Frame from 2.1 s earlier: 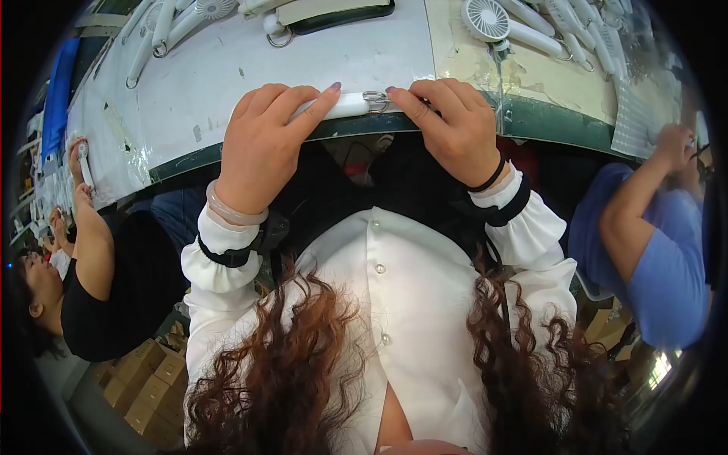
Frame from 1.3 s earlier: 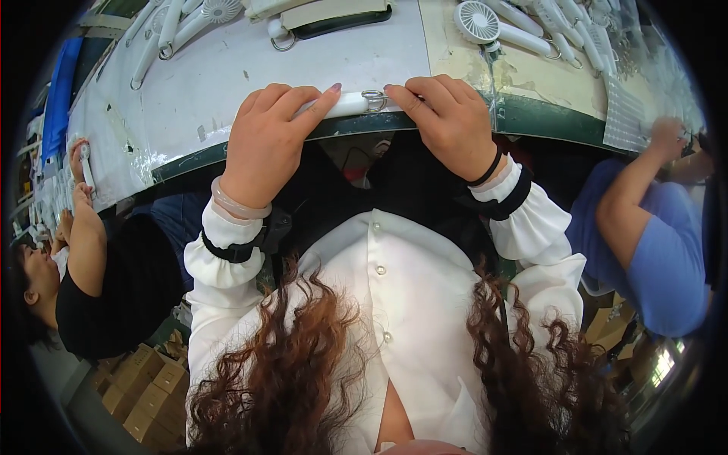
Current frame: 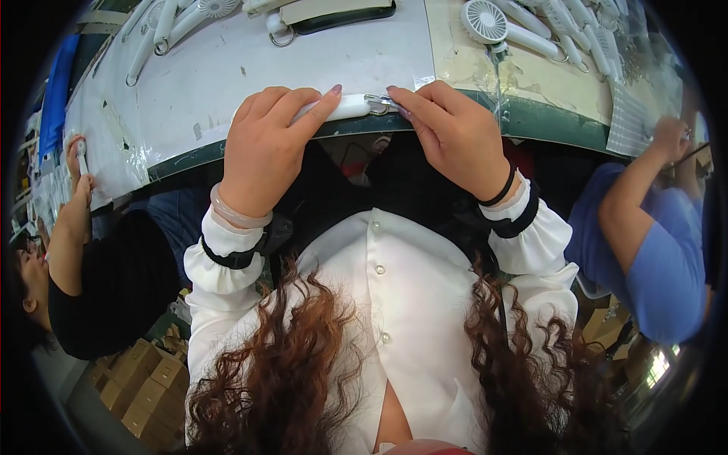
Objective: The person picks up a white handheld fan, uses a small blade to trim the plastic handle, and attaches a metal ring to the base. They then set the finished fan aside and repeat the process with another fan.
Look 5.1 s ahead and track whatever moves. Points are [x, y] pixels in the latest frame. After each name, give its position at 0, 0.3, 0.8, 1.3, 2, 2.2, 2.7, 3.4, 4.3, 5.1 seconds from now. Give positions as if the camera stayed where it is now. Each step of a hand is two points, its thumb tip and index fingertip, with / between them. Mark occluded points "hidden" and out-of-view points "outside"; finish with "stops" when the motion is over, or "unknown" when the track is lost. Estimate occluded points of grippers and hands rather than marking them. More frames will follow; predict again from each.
white handheld fan: [316, 111] [314, 111] [317, 108] [328, 107] [334, 115] [334, 115] [334, 114] [341, 106] [336, 117] [288, 66]
small metal blade: [387, 101] [390, 80] [379, 78] [362, 57] [380, 75] [381, 75] [378, 75] [374, 78] [394, 60] [349, 45]
left hand: [306, 121]/[336, 91] [308, 126]/[330, 91] [310, 121]/[316, 86] [325, 123]/[330, 86] [333, 135]/[349, 91] [334, 136]/[350, 92] [334, 135]/[348, 91] [335, 132]/[348, 93] [330, 130]/[339, 85] [275, 86]/[285, 50]
right hand: [415, 113]/[395, 93] [418, 91]/[398, 71] [400, 87]/[379, 68] [380, 67]/[366, 47] [405, 84]/[385, 67] [405, 84]/[385, 66] [406, 86]/[384, 68] [403, 90]/[383, 74] [386, 66]/[382, 46] [342, 61]/[343, 49]

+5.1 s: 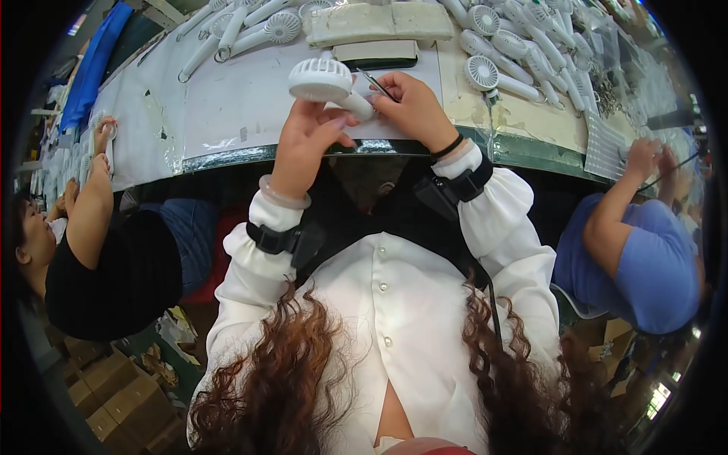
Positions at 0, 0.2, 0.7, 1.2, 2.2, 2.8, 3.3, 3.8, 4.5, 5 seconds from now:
white handheld fan: [337, 91] [346, 77] [361, 66] [355, 73] [357, 80] [353, 62] [359, 73] stops
small metal blade: [378, 85] [398, 79] [418, 71] [415, 73] stops
left hand: [328, 103]/[333, 79] [362, 91]/[352, 74] [377, 81]/[362, 69] [375, 98]/[356, 81] [375, 115]/[351, 89] [375, 94]/[362, 90] [377, 101]/[359, 88] [377, 101]/[357, 88] [376, 117]/[350, 87] [363, 125]/[332, 89]
right hand: [372, 98]/[372, 89] [385, 88]/[386, 78] [411, 84]/[404, 75] [408, 87]/[402, 77] stops

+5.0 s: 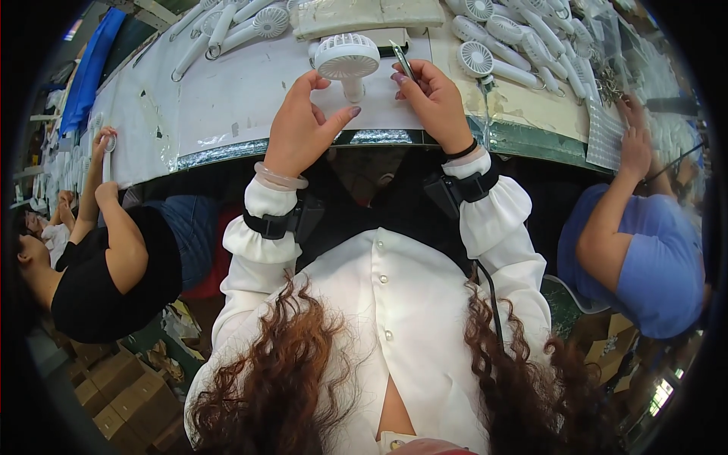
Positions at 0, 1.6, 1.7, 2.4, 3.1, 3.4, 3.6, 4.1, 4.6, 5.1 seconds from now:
white handheld fan: [349, 69] [361, 134] [361, 139] [350, 159] [338, 151] [322, 153] [322, 153] [321, 156] [320, 153] [310, 152]
small metal blade: [404, 63] [401, 67] [400, 68] [373, 88] [358, 92] [370, 104] [358, 112] [351, 117] [352, 118] [358, 110]
left hand: [354, 116]/[322, 82] [365, 133]/[360, 102] [365, 137]/[363, 109] [343, 169]/[357, 153] [346, 160]/[339, 119] [331, 163]/[326, 123] [329, 162]/[325, 123] [327, 165]/[324, 126] [327, 161]/[326, 122] [313, 159]/[320, 122]
right hand: [396, 80]/[393, 70] [394, 84]/[390, 73] [393, 85]/[390, 74] [367, 98]/[363, 81] [368, 104]/[360, 90] [390, 118]/[373, 96] [385, 126]/[365, 106] [380, 132]/[359, 115] [384, 136]/[358, 116] [389, 111]/[364, 103]

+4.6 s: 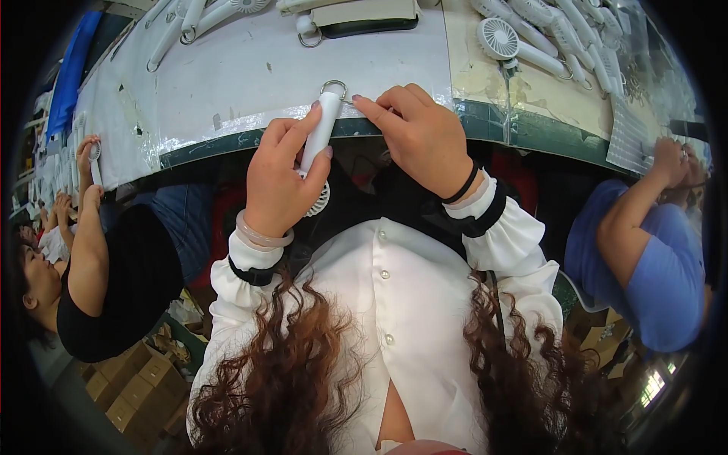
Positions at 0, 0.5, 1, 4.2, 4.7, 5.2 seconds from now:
white handheld fan: [316, 146] [305, 144] [300, 146] [301, 145] stops
small metal blade: [353, 104] [360, 95] [349, 95] [352, 93] [392, 87] [392, 83]
left hand: [325, 154]/[321, 109] [309, 152]/[315, 109] [305, 152]/[313, 110] [303, 151]/[314, 109] stops
right hand: [390, 123]/[359, 102] [397, 94]/[366, 86] [383, 87]/[355, 86] [382, 89]/[354, 86] [390, 95]/[359, 93] [382, 93]/[355, 87]

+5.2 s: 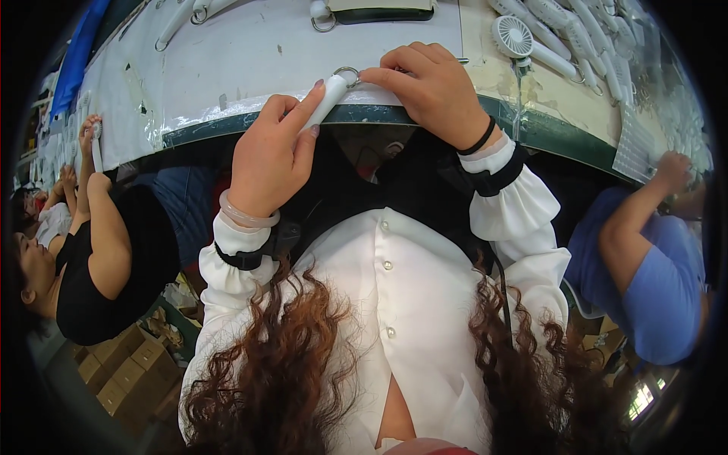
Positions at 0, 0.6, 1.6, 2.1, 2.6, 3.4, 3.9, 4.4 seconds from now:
white handheld fan: [309, 123] [283, 91] [364, 37] [367, 43] [364, 43] [363, 42] [146, 59] [129, 61]
small metal blade: [404, 72] [415, 75] [464, 27] [461, 29] [458, 27] [457, 18] [473, 30] [478, 39]
left hand: [307, 132]/[322, 89] [234, 84]/[295, 57] [374, 48]/[382, 34] [379, 69]/[365, 36] [382, 79]/[360, 40] [343, 99]/[307, 44] [172, 67]/[163, 77] [151, 65]/[139, 67]
right hand: [393, 82]/[367, 74] [381, 79]/[371, 68] [432, 33]/[427, 13] [439, 35]/[429, 18] [438, 34]/[428, 17] [437, 30]/[428, 17] [458, 45]/[449, 32] [461, 49]/[453, 36]

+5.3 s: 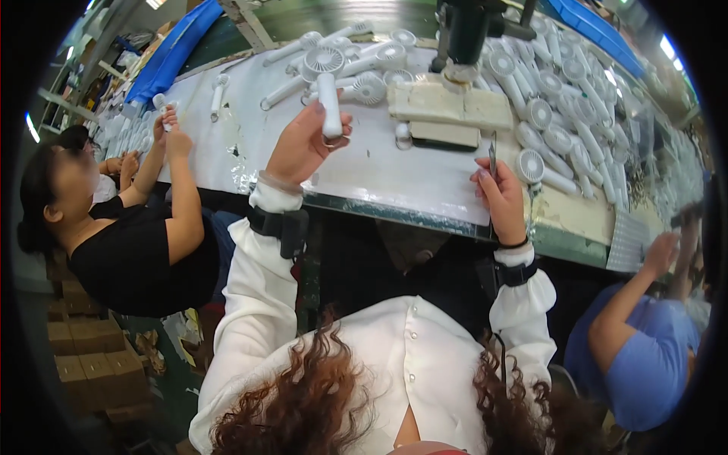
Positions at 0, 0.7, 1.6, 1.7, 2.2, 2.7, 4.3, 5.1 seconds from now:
small metal blade: [493, 163] [474, 155] [468, 159] stops
white handheld fan: [328, 89] [413, 156] [428, 162] [429, 167] [426, 171] [429, 172] [427, 165] [429, 172]
left hand: [324, 105]/[344, 97] [419, 182]/[423, 157] [420, 195]/[426, 172] [424, 196]/[427, 174] [420, 197]/[429, 171] [421, 198]/[429, 172] [432, 195]/[424, 175] [437, 200]/[428, 176]
right hand: [481, 172]/[475, 162] [464, 160]/[454, 149] [460, 171]/[452, 156] [460, 172]/[453, 154] [460, 174]/[460, 151] stops

